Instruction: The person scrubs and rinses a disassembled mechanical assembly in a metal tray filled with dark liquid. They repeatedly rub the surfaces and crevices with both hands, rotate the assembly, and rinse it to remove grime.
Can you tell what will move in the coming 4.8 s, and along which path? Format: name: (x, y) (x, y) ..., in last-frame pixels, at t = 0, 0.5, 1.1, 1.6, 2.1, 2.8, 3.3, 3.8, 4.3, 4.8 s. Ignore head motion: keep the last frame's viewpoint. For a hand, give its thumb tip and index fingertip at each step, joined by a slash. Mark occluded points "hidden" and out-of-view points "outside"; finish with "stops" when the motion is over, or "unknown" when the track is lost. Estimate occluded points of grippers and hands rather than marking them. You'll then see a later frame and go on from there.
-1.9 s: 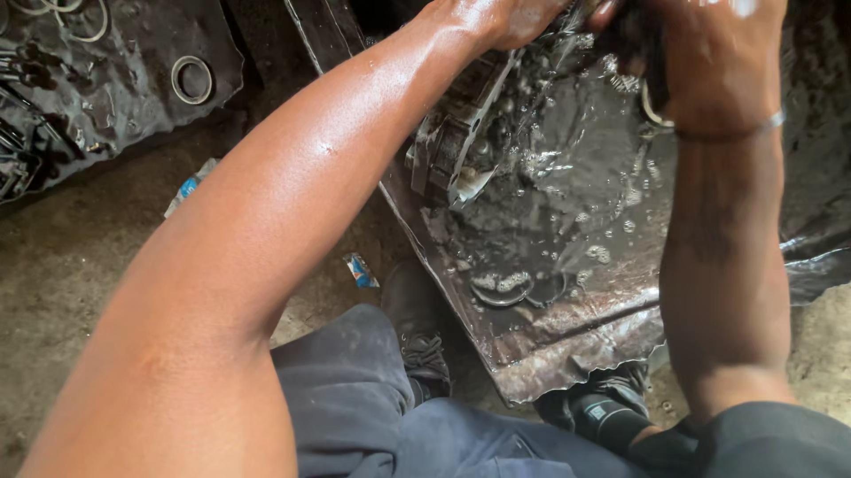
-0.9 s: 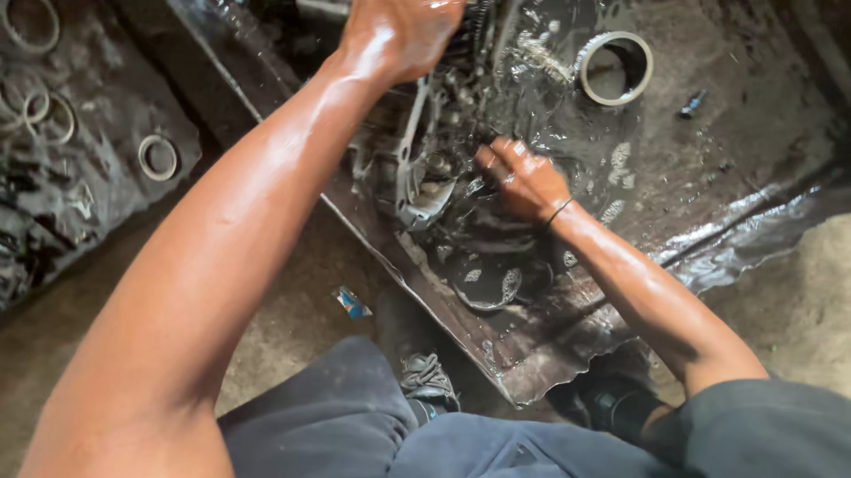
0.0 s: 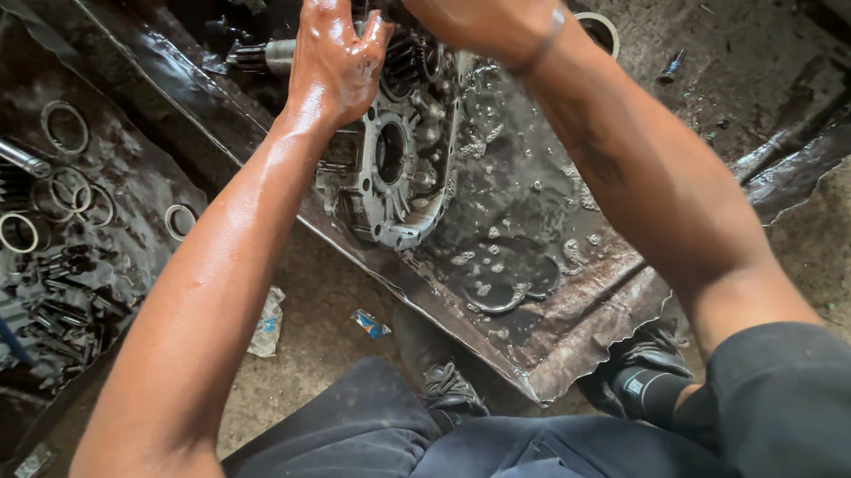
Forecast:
metal gearbox housing with splined shaft and gear: (399, 90) (404, 87) (416, 88) (411, 84) (410, 90) (415, 87) (415, 88) (413, 85) (420, 73) (415, 81)
orange-brown scrubbing rag: hidden hidden (511, 192) (511, 192) (511, 192) (511, 192) (511, 192) (511, 192) (511, 192) (507, 172)
left hand: (384, 17)/outside (392, 12)/outside (396, 23)/outside (401, 17)/outside (401, 23)/outside (403, 19)/outside (401, 16)/outside (407, 19)/outside (406, 17)/outside (402, 13)/outside

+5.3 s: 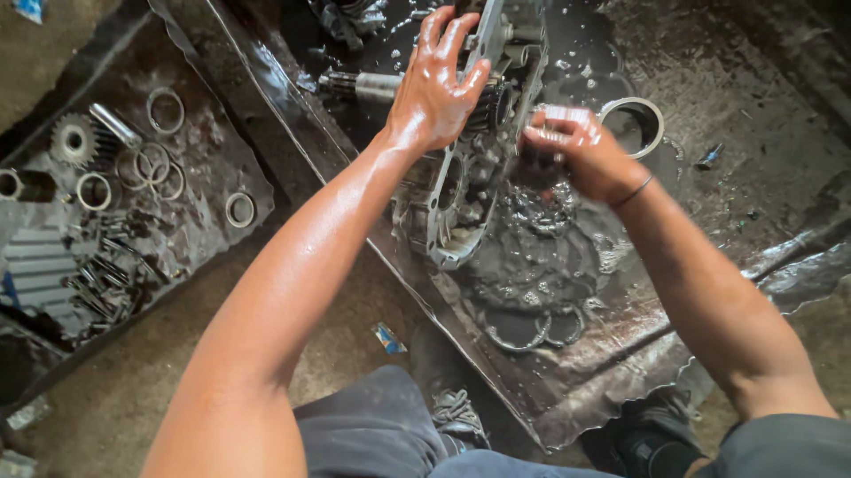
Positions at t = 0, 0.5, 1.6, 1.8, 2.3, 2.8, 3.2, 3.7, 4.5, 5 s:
metal gearbox housing with splined shaft and gear: (479, 122) (473, 121) (486, 123) (487, 120) (481, 116) (479, 113) (484, 119) (476, 115) (540, 146) (588, 174)
orange-brown scrubbing rag: (539, 159) (504, 55) (542, 193) (553, 179) (652, 60) (554, 109) hidden hidden hidden (591, 290)
left hand: (484, 63)/(469, 12) (481, 61)/(470, 13) (490, 60)/(479, 12) (491, 61)/(477, 11) (486, 58)/(470, 8) (484, 58)/(468, 7) (485, 60)/(470, 6) (406, 8)/(407, 7) (581, 95)/(526, 50) (665, 122)/(586, 61)
right hand: (532, 139)/(528, 140) (504, 35)/(499, 33) (536, 199)/(546, 168) (543, 164)/(537, 161) (652, 19)/(638, 14) (562, 79)/(558, 89) (545, 150)/(556, 160) (483, 84)/(493, 88) (545, 145)/(535, 118) (609, 158)/(594, 134)

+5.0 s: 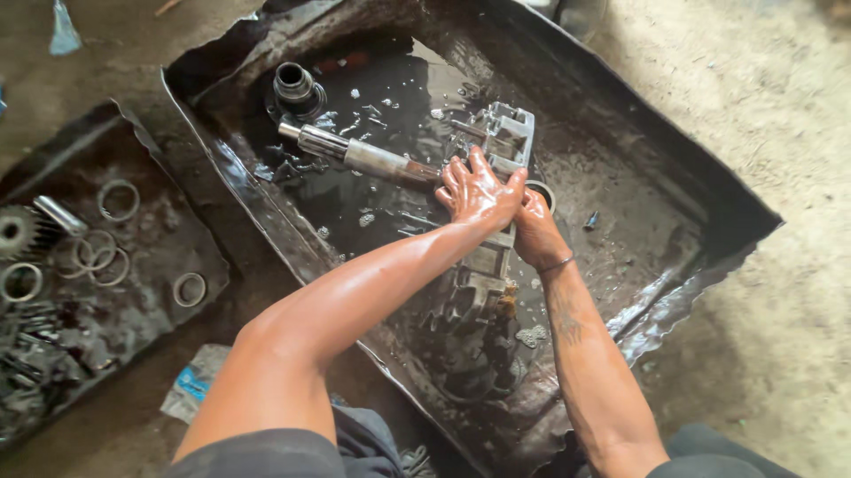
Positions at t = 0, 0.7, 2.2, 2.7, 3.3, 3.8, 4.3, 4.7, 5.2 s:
metal gearbox housing with splined shaft and gear: (485, 215) (484, 204) (468, 210) (481, 202) (488, 195) (491, 196) (485, 198) (476, 196) (475, 198)
orange-brown scrubbing rag: (505, 300) hidden hidden hidden hidden hidden hidden (559, 217) (555, 158)
left hand: (524, 176)/(470, 146) (389, 97)/(350, 85) (366, 94)/(338, 104) (363, 91)/(336, 95) (364, 100)/(334, 112) (365, 97)/(334, 110) (359, 96)/(329, 109) (351, 92)/(320, 105) (349, 91)/(320, 103)
right hand: (497, 197)/(484, 187) (541, 183)/(523, 181) (447, 155)/(447, 153) (571, 103)/(569, 107) (562, 232)/(563, 230) (533, 245)/(538, 227) (527, 243)/(527, 238) (564, 191)/(548, 202) (564, 136)/(557, 126)

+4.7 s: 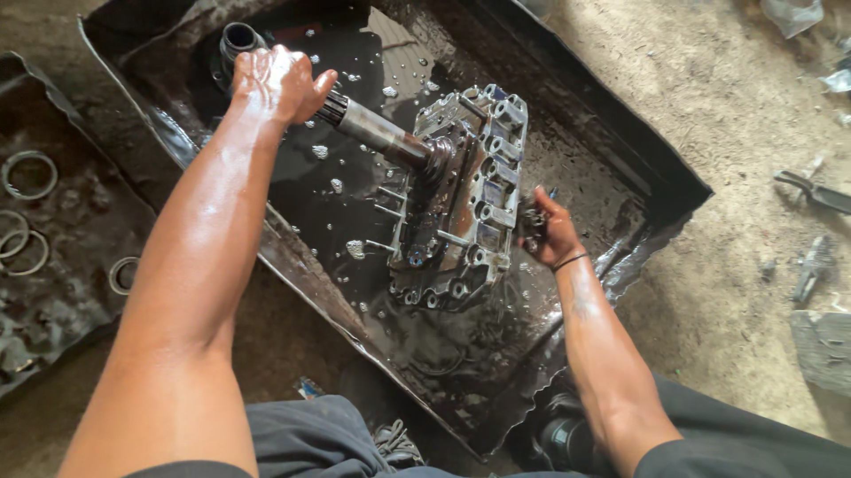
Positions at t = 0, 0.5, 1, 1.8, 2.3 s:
metal gearbox housing with splined shaft and gear: (456, 195) (455, 198) (451, 199) (462, 207) (468, 220)
orange-brown scrubbing rag: (532, 220) (559, 160) (536, 169) (536, 253) hidden
left hand: (334, 75)/(295, 85) (332, 74)/(294, 83) (331, 77)/(295, 84) (380, 79)/(340, 80) (464, 95)/(446, 102)
right hand: (533, 197)/(519, 206) (558, 142)/(553, 132) (547, 141)/(542, 155) (538, 157)/(511, 164) (551, 186)/(523, 201)

